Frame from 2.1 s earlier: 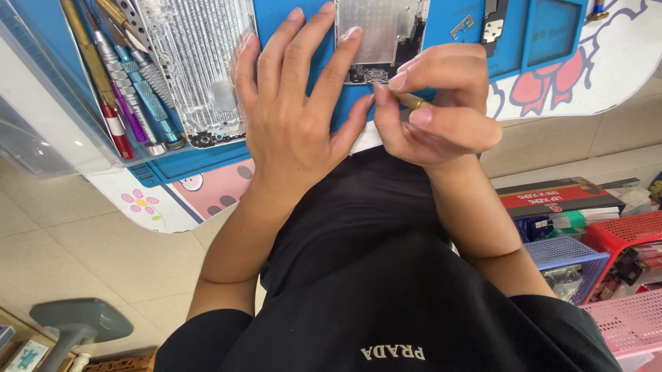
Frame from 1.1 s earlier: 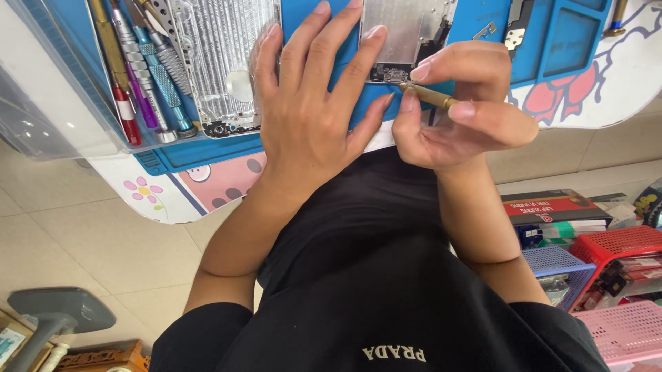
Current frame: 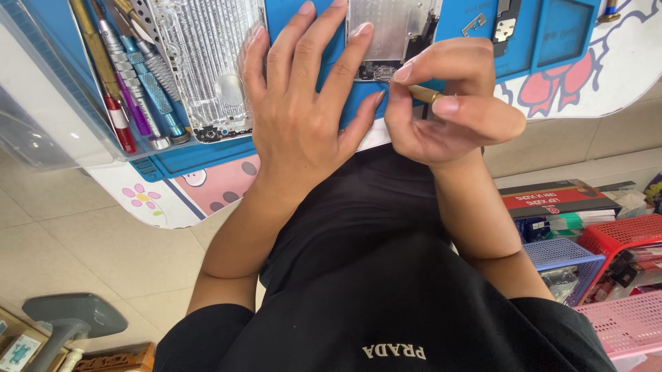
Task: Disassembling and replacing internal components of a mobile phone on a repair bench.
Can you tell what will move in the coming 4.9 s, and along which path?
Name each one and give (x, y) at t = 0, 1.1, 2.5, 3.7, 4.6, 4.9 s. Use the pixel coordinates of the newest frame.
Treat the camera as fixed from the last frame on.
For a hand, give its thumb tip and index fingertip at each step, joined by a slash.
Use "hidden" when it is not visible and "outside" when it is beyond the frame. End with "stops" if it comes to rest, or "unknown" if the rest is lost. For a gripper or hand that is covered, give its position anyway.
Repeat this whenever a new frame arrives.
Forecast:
gold precision screwdriver: (425, 95) (437, 86) (489, 68) (571, 31) (597, 19) (596, 19)
left hand: (377, 92)/(363, 29) (382, 89)/(370, 27) (385, 94)/(385, 83) (403, 99)/(409, 103) outside outside
right hand: (395, 71)/(452, 100) (407, 79)/(471, 83) (440, 67)/(547, 34) (556, 22)/outside (586, 2)/outside (580, 3)/outside

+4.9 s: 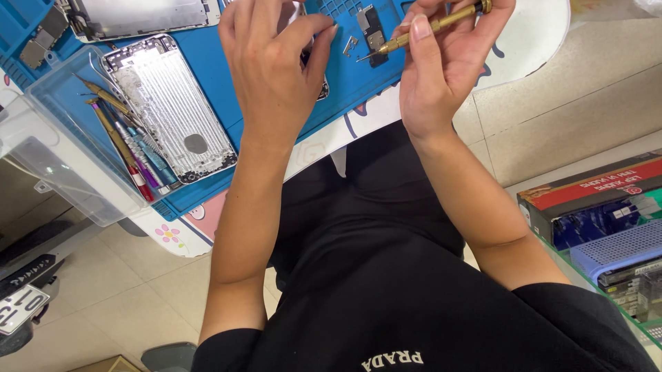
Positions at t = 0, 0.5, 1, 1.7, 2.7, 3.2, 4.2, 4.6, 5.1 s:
gold precision screwdriver: (432, 28) (433, 28) (430, 30) (426, 30) (301, 106) (294, 107) (319, 90) (320, 87) (393, 65)
left hand: (329, 34)/(323, 25) (319, 34)/(316, 22) (322, 42)/(328, 27) (289, 87)/(275, 43) (293, 129)/(245, 83) (300, 125)/(260, 80) (294, 119)/(273, 101) (289, 115)/(275, 113) (296, 125)/(280, 127)
right hand: (415, 22)/outside (415, 23)/outside (411, 24)/outside (409, 23)/outside (302, 106)/(314, 86) (299, 107)/(310, 98) (323, 91)/(337, 60) (323, 87)/(338, 54) (403, 52)/(437, 22)

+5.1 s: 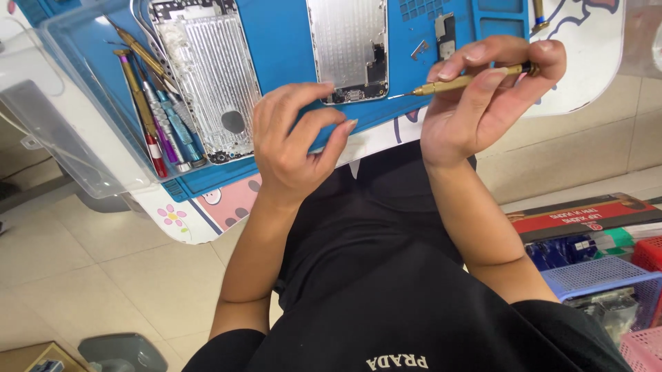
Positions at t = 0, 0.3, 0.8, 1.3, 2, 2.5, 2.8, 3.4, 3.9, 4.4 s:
gold precision screwdriver: (471, 81) (512, 82) (503, 90) (492, 89) (498, 85) (495, 84) (494, 84) (493, 83) (455, 113) (377, 126)
left hand: (352, 122)/(337, 121) (351, 121)/(342, 124) (362, 117)/(360, 111) (394, 45)/(394, 42) (406, 31)/(410, 22) (381, 65)/(407, 31) (387, 62)/(406, 29) (393, 46)/(406, 18) (314, 137)/(318, 112) (318, 140)/(320, 120)
right hand: (487, 71)/(528, 49) (528, 75)/(577, 56) (520, 83)/(563, 66) (506, 85)/(544, 66) (515, 80)/(555, 61) (510, 79)/(553, 60) (508, 75)/(550, 58) (506, 73)/(546, 53) (432, 108)/(425, 90) (350, 118)/(350, 112)

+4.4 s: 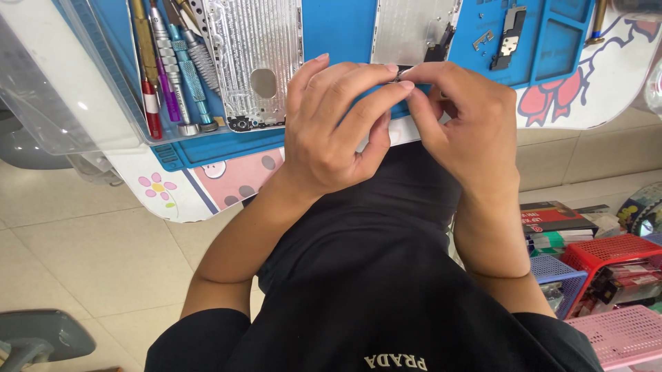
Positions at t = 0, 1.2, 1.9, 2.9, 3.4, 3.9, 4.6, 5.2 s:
left hand: (381, 106)/(402, 81) (381, 105)/(397, 74) (384, 108)/(398, 74) (382, 105)/(376, 63) (383, 108)/(383, 62) (383, 108)/(384, 66) (389, 106)/(389, 60) (392, 102)/(395, 57)
right hand: (409, 88)/(415, 80) (399, 73)/(412, 73) (403, 74)/(413, 73) (409, 74)/(420, 71) (398, 72)/(424, 72) (396, 111)/(406, 89) (399, 100)/(412, 84) (403, 99)/(413, 90)

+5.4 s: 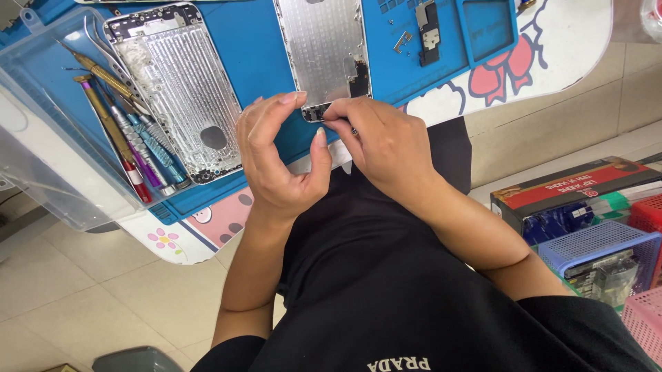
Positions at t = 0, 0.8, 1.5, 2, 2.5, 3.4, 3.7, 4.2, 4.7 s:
gold precision screwdriver: (355, 132) (358, 127) (347, 112) (381, 122) (392, 137) (392, 151) (401, 157) (398, 152) (461, 58)
left hand: (318, 131)/(288, 101) (311, 134)/(276, 106) (314, 135)/(280, 108) (325, 142)/(312, 120) (354, 167)/(345, 154) (357, 173)/(344, 160) (355, 178)/(341, 161) (352, 175)/(330, 151) (317, 148)/(304, 136)
right hand: (330, 123)/(335, 112) (328, 125)/(335, 112) (326, 123)/(333, 112) (344, 134)/(345, 126) (358, 154)/(353, 150) (357, 157)/(354, 154) (356, 163)/(360, 152) (358, 149)/(365, 143) (419, 37)/(426, 46)

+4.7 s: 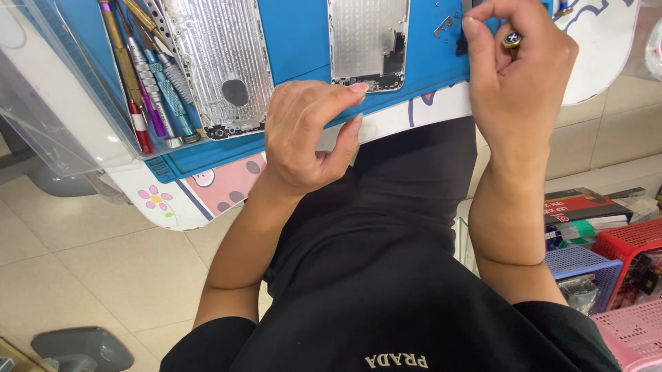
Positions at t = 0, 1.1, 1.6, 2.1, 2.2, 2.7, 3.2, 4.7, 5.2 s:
gold precision screwdriver: (512, 41) (507, 13) (479, 84) (428, 125) (431, 113) (389, 83) (389, 87) (353, 85) (353, 90)
left hand: (355, 113)/(352, 93) (357, 108)/(362, 89) (328, 110)/(340, 72) (338, 116)/(352, 88) (341, 112)/(356, 85) (352, 112)/(354, 82) (351, 112)/(342, 77) (342, 74)/(329, 38) (345, 75)/(346, 62)
right hand: (472, 15)/(479, 25) (479, 14)/(485, 15) (483, 68)/(487, 33) (447, 141)/(427, 122) (454, 133)/(426, 117) (395, 90)/(388, 83) (392, 94)/(386, 84) unknown

